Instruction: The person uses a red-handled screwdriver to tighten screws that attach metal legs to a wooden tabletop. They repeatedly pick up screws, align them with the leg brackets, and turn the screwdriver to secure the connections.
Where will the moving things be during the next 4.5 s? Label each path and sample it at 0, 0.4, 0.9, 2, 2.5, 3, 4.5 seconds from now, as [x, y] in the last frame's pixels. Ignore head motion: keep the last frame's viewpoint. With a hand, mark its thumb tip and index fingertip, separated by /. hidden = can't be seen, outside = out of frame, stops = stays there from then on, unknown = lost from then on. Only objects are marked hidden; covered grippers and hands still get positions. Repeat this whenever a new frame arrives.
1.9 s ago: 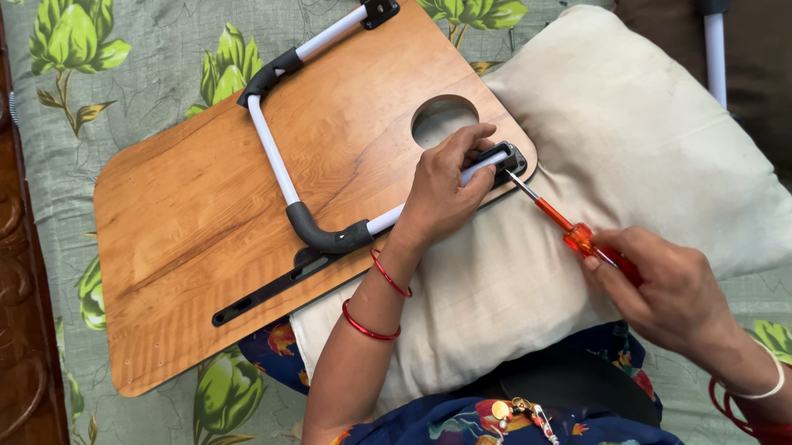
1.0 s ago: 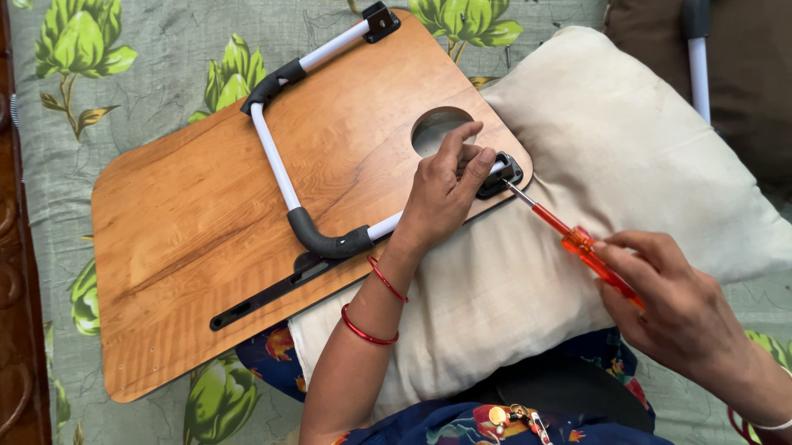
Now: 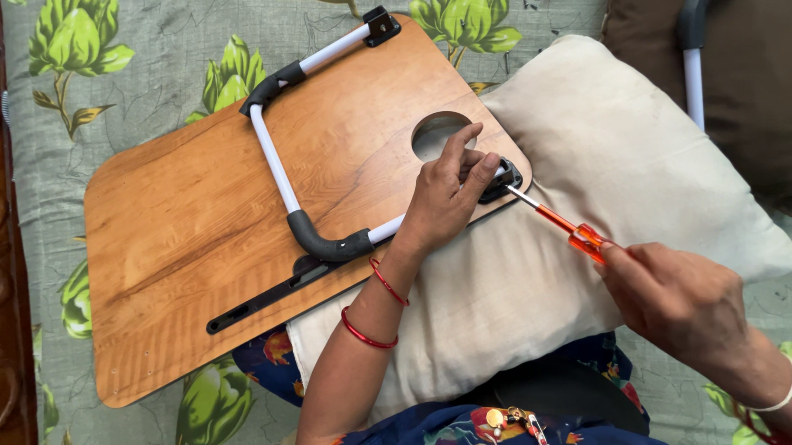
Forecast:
red-handled screwdriver: [589, 241] [584, 244] [588, 242] [609, 89] [513, 8] [513, 6] [531, 72]
left hand: [494, 158]/[480, 126] [497, 158]/[482, 128] [497, 159]/[482, 131] [495, 168]/[480, 139] [455, 142]/[462, 132] [447, 135]/[457, 127] [420, 139]/[439, 136]
right hand: [609, 268]/[611, 253] [602, 282]/[604, 243] [609, 262]/[613, 249] [651, 89]/[659, 71] [516, 14]/outside [515, 14]/outside [594, 7]/[585, 15]

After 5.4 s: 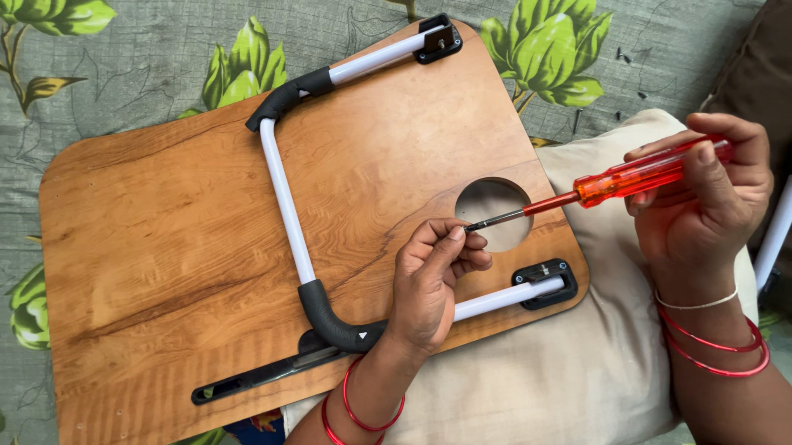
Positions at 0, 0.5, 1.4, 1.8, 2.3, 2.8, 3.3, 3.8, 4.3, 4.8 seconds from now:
red-handled screwdriver: [604, 187] [623, 194] [617, 390] [566, 438] [547, 444] [536, 419] [553, 386] [534, 403] [505, 314] [529, 407]
small black screw: [470, 229] [474, 222] [520, 394] hidden hidden hidden hidden hidden hidden hidden
left hand: [455, 232]/[466, 231] [462, 228]/[473, 221] [461, 229]/[468, 205] [470, 232]/[474, 205] [472, 227]/[477, 203] [492, 248]/[496, 224] [509, 291]/[525, 270] [527, 308]/[532, 291] [524, 311]/[527, 286] [529, 316]/[535, 293]
right hand: [711, 144]/[695, 145] [747, 169]/[740, 155] [618, 376]/[674, 344] [547, 427]/[574, 426] [519, 424]/[531, 417] [548, 417]/[535, 380] [502, 362]/[568, 372] [521, 404]/[512, 366] [480, 332]/[517, 291] [519, 386]/[500, 378]

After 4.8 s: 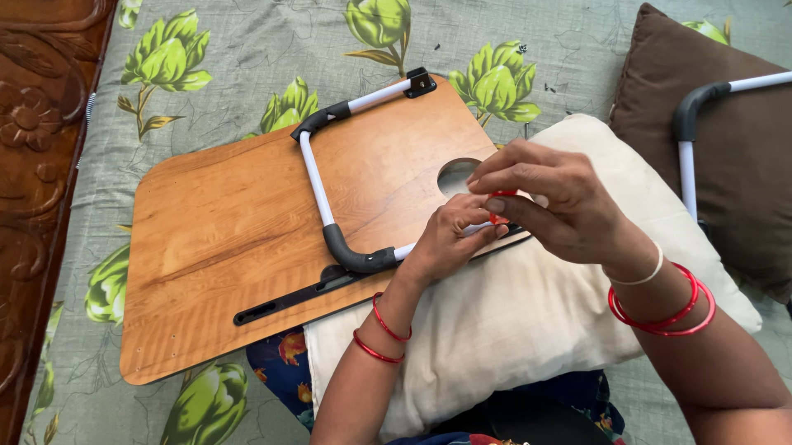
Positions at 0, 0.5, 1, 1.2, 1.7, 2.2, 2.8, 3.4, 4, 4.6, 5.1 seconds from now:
red-handled screwdriver: [500, 208] [494, 218] [488, 192] [478, 192] [498, 179] [503, 183] [492, 193] [470, 200] [530, 174] [531, 181] [533, 180]
left hand: [507, 233]/[508, 217] [503, 231]/[505, 213] [503, 232]/[500, 215] [499, 226]/[502, 215] [508, 231]/[501, 211] [506, 227]/[503, 213] [501, 232]/[504, 213] [500, 241]/[505, 222] [493, 212]/[507, 211] stops
right hand: [492, 199]/[478, 185] [476, 200]/[450, 183] [460, 199]/[473, 164] [473, 192]/[460, 158] [480, 175]/[503, 137] [494, 194]/[501, 134] [483, 210]/[479, 155] [474, 221]/[468, 181] [531, 179]/[538, 140] [531, 188]/[535, 156] [533, 188]/[538, 152]

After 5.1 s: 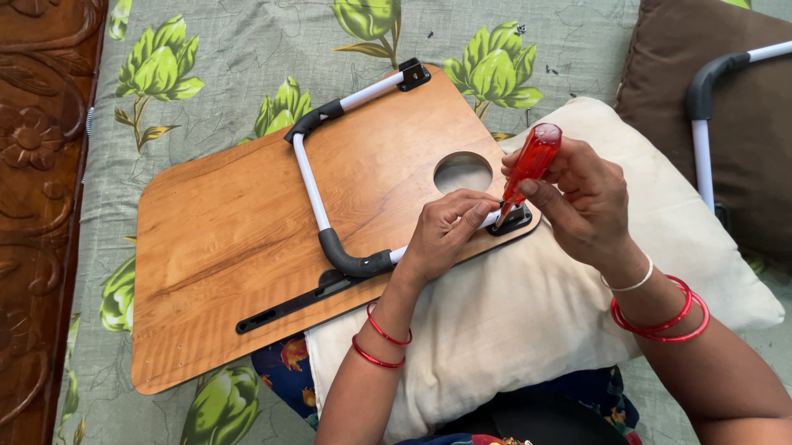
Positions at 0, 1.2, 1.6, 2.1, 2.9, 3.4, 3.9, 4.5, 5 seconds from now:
red-handled screwdriver: [525, 174] [518, 176] [524, 171] [522, 176] [516, 180] [505, 189] [509, 176] [505, 184] [511, 185]
left hand: [486, 206]/[498, 205] [485, 208]/[497, 206] [484, 207]/[497, 206] [484, 208]/[497, 207] [490, 217]/[496, 209] [503, 225]/[502, 212] stops
right hand: [525, 182]/[529, 145] [519, 185]/[522, 149] [525, 177]/[529, 141] [523, 184]/[526, 151] [515, 193]/[521, 159] [520, 185]/[498, 141] [513, 170]/[498, 133] [522, 166]/[500, 146] [519, 156]/[490, 139]

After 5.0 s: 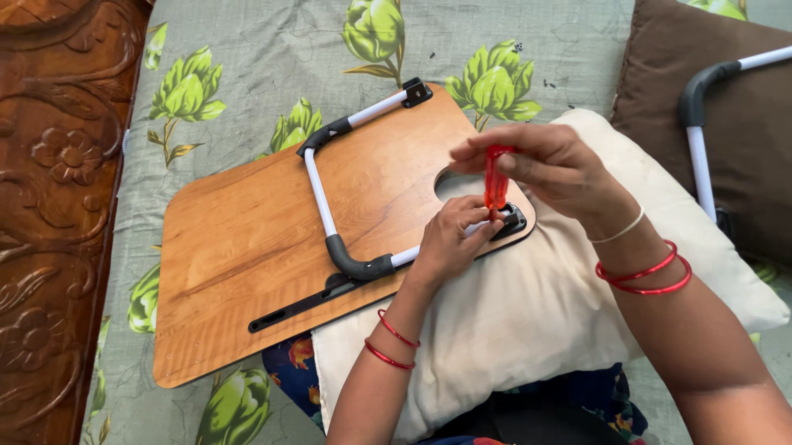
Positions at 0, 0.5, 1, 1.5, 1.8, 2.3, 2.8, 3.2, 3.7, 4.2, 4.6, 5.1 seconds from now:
red-handled screwdriver: [496, 185] [490, 181] [484, 182] [483, 161] [511, 147] [605, 63] [595, 68] [617, 69] [544, 144] [542, 162] [547, 156] [554, 156]
small black screw: hidden hidden hidden hidden hidden [552, 68] [556, 69] [553, 71] [454, 183] [453, 202] [457, 192] [463, 197]
left hand: [502, 223]/[499, 217] [501, 220]/[497, 216] [497, 219]/[494, 217] [498, 223]/[495, 212] [502, 224]/[495, 197] [492, 207]/[487, 186] [499, 204]/[491, 184] [463, 188]/[462, 172] [443, 193]/[448, 183] [440, 196]/[449, 189] [443, 197]/[452, 190] [449, 199]/[458, 193]
right hand: [501, 157]/[475, 142] [486, 159]/[466, 129] [487, 164]/[462, 138] [454, 156]/[468, 122] [494, 118]/[518, 77] [615, 51]/[634, 46] [601, 60]/[619, 58] [647, 53]/[667, 49] [600, 108]/[605, 92] [597, 128]/[602, 109] [609, 120]/[614, 104] [611, 118]/[617, 102]

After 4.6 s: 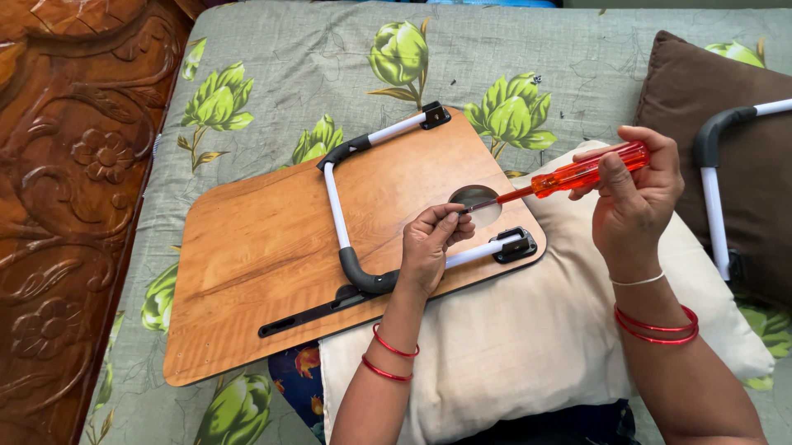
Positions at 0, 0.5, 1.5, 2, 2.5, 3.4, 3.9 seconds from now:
red-handled screwdriver: [554, 182] [562, 183] [595, 192] [595, 199] [584, 199] [565, 209] [551, 207]
small black screw: [467, 210] [473, 215] [499, 230] [519, 239] [529, 236] [528, 240] hidden
right hand: [615, 152]/[621, 137] [617, 150]/[625, 136] [648, 162]/[671, 131] [628, 165]/[652, 135] [591, 176]/[614, 147] [558, 191]/[582, 152] [564, 192]/[550, 164]

